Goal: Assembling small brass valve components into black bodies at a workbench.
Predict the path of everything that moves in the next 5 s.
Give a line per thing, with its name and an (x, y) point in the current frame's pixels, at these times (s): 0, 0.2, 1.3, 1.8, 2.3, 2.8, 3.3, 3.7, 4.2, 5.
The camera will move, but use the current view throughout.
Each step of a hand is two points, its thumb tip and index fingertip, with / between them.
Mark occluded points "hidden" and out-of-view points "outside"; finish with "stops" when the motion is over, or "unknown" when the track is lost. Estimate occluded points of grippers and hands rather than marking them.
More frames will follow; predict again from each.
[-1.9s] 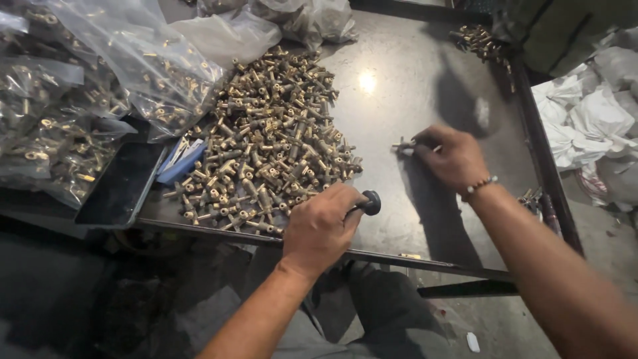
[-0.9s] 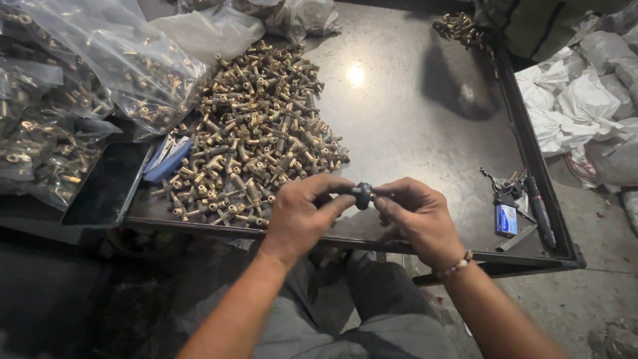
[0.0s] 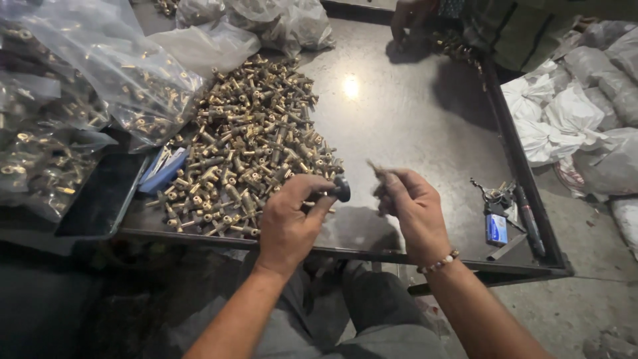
black round-headed knob tool: (341, 189) (341, 196) (348, 197) (356, 206) (352, 209) (356, 208) (349, 209) (354, 208) (345, 209) (341, 197)
small brass valve with dark body: hidden (422, 112) (376, 200) (367, 213) (367, 212) (370, 214) (363, 214) (366, 214) (361, 213) hidden
left hand: (333, 197)/(329, 186) (333, 203)/(332, 190) (338, 204)/(337, 191) (343, 210)/(345, 198) (340, 214)/(343, 201) (345, 215)/(345, 203) (339, 209)/(342, 202) (343, 216)/(344, 203) (336, 201)/(339, 195) (334, 203)/(330, 192)
right hand: (387, 179)/(377, 177) (361, 187)/(364, 152) (378, 210)/(376, 195) (373, 203)/(363, 211) (368, 208)/(360, 210) (374, 206)/(366, 216) (365, 212)/(358, 203) (370, 205)/(363, 210) (360, 219)/(358, 207) (365, 154)/(362, 123)

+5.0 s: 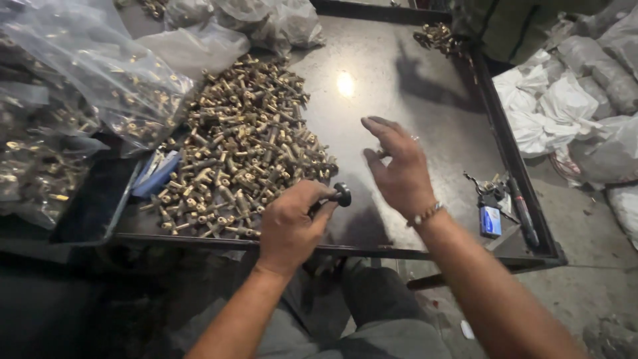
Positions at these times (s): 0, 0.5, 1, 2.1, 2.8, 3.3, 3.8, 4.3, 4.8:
small brass valve with dark body: (383, 154) (381, 172) (368, 201) (365, 199) hidden hidden hidden hidden hidden
small brass valve with dark body: hidden hidden hidden (399, 59) (399, 59) (401, 126) (394, 136) (380, 175) (362, 203)
right hand: (365, 151)/(362, 120) (384, 165)/(386, 165) (375, 200)/(368, 193) (370, 193)/(362, 193) (401, 138)/(387, 116) (399, 128)/(402, 121) (391, 140)/(403, 129) (401, 168)/(387, 162) (370, 192)/(362, 191)

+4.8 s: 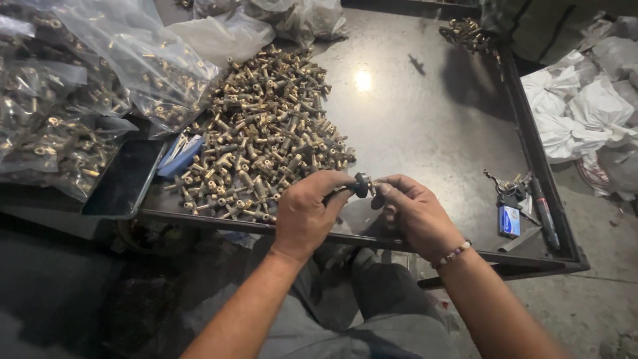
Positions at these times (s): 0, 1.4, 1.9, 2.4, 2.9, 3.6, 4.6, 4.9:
black round-headed knob tool: (361, 185) (358, 187) (358, 190) (364, 190) (367, 195) (371, 204) (357, 187) (355, 187)
small brass valve with dark body: (417, 65) hidden (423, 163) (388, 196) (384, 202) (385, 208) hidden hidden
left hand: (349, 190)/(351, 177) (349, 196)/(345, 184) (350, 196)/(348, 187) (355, 196)/(354, 184) (356, 201)/(357, 187) (362, 213)/(365, 196) (348, 198)/(346, 187) (347, 196)/(344, 187)
right hand: (384, 186)/(376, 186) (417, 136)/(411, 116) (438, 154)/(429, 149) (394, 202)/(391, 194) (392, 202)/(387, 195) (387, 212)/(386, 203) (379, 101)/(393, 82) (379, 108)/(391, 104)

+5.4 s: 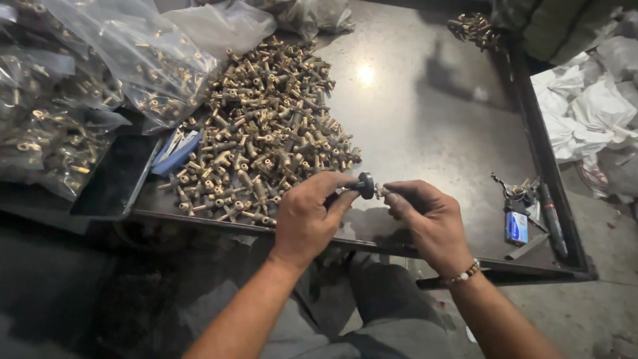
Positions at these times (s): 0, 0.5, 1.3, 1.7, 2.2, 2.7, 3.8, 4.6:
black round-headed knob tool: (366, 185) (368, 191) (370, 199) (376, 200) (369, 202) (372, 196) (368, 200) (375, 198)
small brass valve with dark body: (387, 193) (391, 196) (386, 205) stops
left hand: (355, 190)/(351, 178) (358, 196)/(359, 183) (360, 204)/(360, 190) (362, 208)/(365, 196) (361, 201)/(361, 190) (362, 200)/(362, 185) (357, 195)/(361, 187) (359, 200)/(364, 190)
right hand: (390, 199)/(386, 190) (394, 199)/(389, 189) (384, 206)/(381, 195) (394, 196)/(385, 197) (381, 210)/(380, 202) (384, 201)/(381, 192) (379, 212)/(380, 202) (389, 197)/(384, 196)

